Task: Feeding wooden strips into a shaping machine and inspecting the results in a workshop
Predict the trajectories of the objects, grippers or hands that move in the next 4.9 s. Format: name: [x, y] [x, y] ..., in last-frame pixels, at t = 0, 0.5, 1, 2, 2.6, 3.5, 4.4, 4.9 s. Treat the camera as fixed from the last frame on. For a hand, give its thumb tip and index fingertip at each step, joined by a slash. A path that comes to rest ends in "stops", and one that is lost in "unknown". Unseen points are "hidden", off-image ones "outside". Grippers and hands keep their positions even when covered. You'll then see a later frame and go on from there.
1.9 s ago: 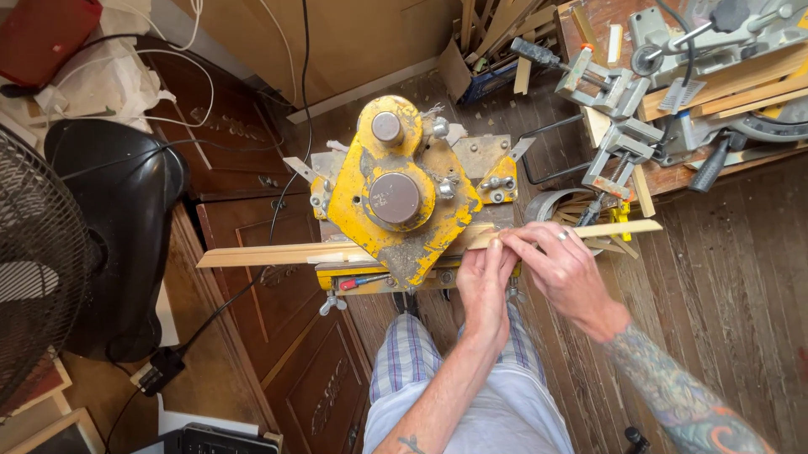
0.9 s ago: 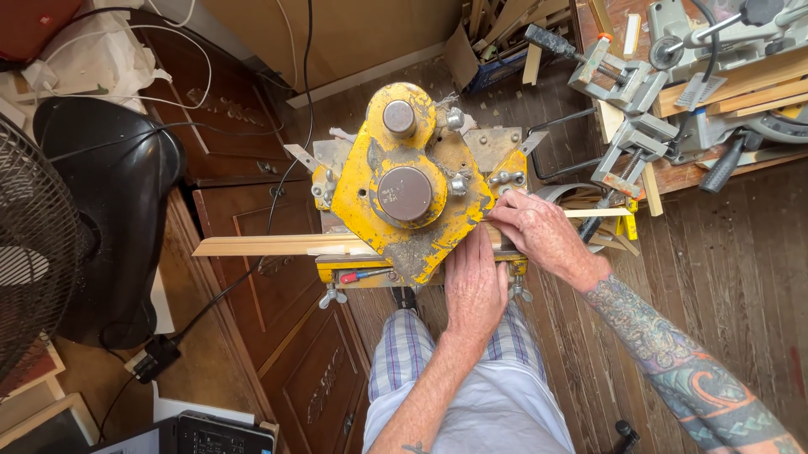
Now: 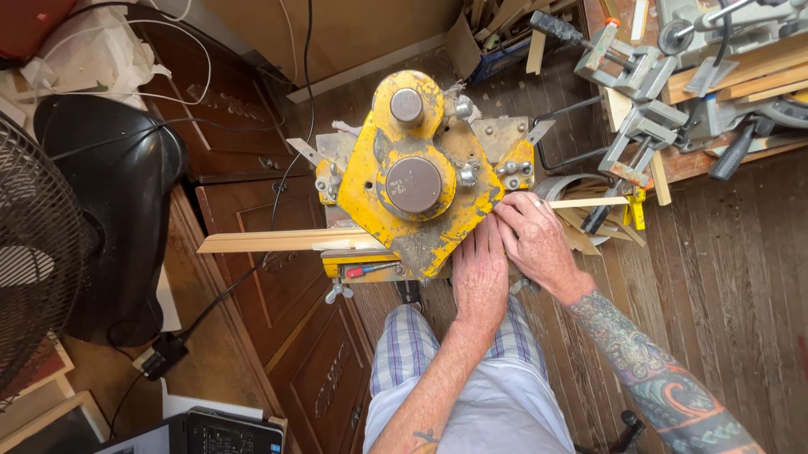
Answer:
left hand: [494, 242]/[489, 214] [488, 242]/[488, 216] [488, 242]/[489, 215] [504, 247]/[495, 216] [376, 268]/[376, 249] stops

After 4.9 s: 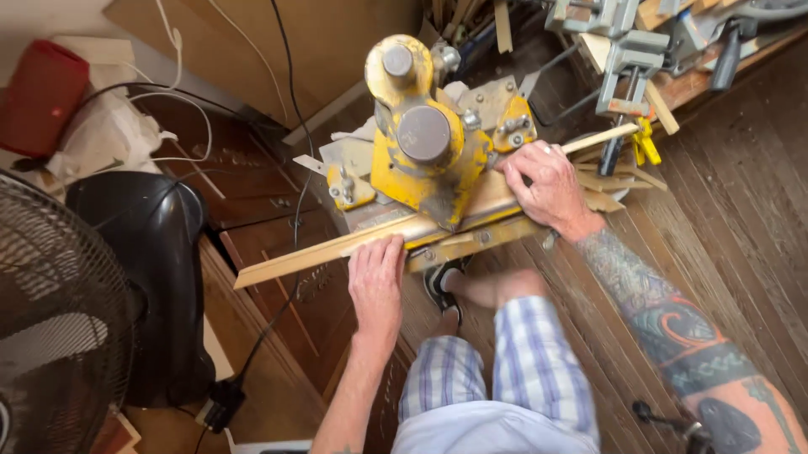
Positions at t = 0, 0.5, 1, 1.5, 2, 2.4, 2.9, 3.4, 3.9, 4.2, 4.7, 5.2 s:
short thin pale wooden strip: [569, 148] [570, 153] [573, 154] [579, 145] [706, 226] [787, 253] [700, 227] [616, 167] [580, 141] stops
left hand: [405, 251]/[401, 238] [408, 251]/[403, 239] [406, 252]/[402, 239] [413, 252]/[406, 235] [615, 254]/[600, 228] [668, 280]/[652, 245] [598, 245]/[590, 220] [541, 199]/[530, 188] [549, 195]/[520, 169] [559, 197]/[519, 170] [558, 188]/[515, 157] [556, 198]/[514, 170]
right hand: [504, 164]/[507, 176] [506, 166]/[510, 182] [506, 169]/[509, 181] [529, 164]/[509, 168] [654, 249]/[645, 238] [711, 271]/[714, 260] [665, 243]/[658, 229] [576, 188]/[555, 181] [536, 167]/[517, 161] [538, 168]/[514, 162] [545, 176]/[518, 169] [541, 174]/[514, 167]

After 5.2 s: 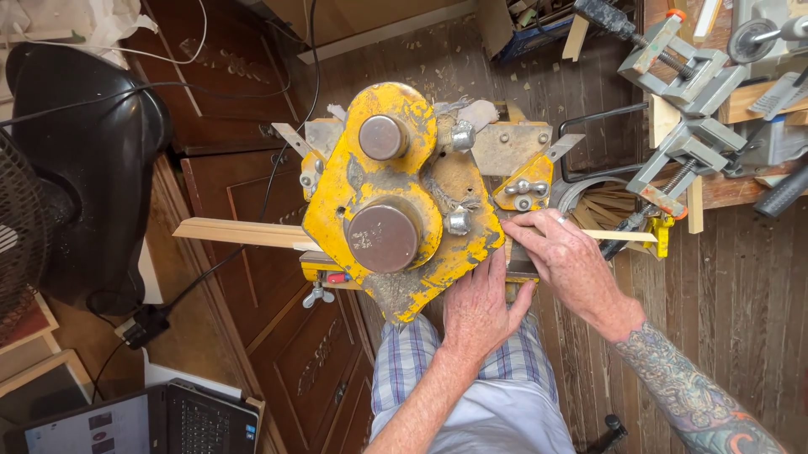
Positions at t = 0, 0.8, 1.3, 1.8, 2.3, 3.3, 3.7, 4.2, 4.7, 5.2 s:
right hand: [528, 246]/[503, 228] [519, 241]/[504, 236] [520, 236]/[500, 233] stops

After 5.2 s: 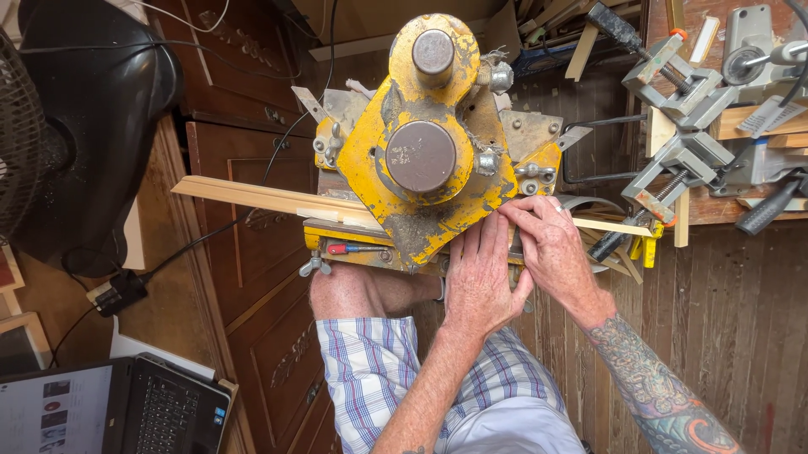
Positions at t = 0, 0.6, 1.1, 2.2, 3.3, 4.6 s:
left hand: [525, 269]/[503, 216] [525, 267]/[502, 215] [526, 269]/[504, 215] [527, 268]/[503, 214] [459, 295]/[433, 257] [506, 284]/[503, 240]
right hand: [521, 221]/[498, 211] [522, 220]/[497, 209] [521, 221]/[496, 209] [520, 220]/[495, 210] [483, 263]/[500, 207] [492, 262]/[498, 209]

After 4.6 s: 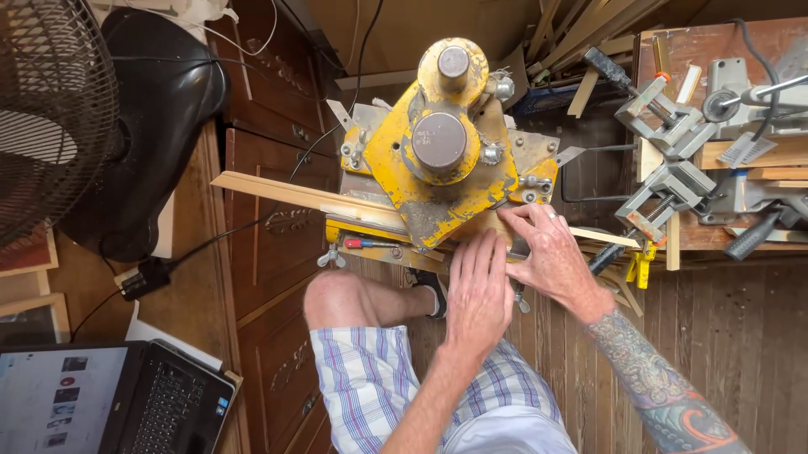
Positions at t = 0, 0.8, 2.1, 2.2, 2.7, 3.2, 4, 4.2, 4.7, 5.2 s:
short thin pale wooden strip: [571, 231] [582, 225] [578, 256] [575, 245] [573, 229] stops
left hand: [504, 279]/[502, 237] [530, 273]/[523, 244] [531, 272]/[496, 245] [530, 276]/[520, 231] [536, 266]/[508, 222] stops
right hand: [492, 263]/[500, 215] [533, 227]/[512, 212] [543, 255]/[529, 241] [540, 242]/[524, 228] [521, 226]/[509, 223] stops

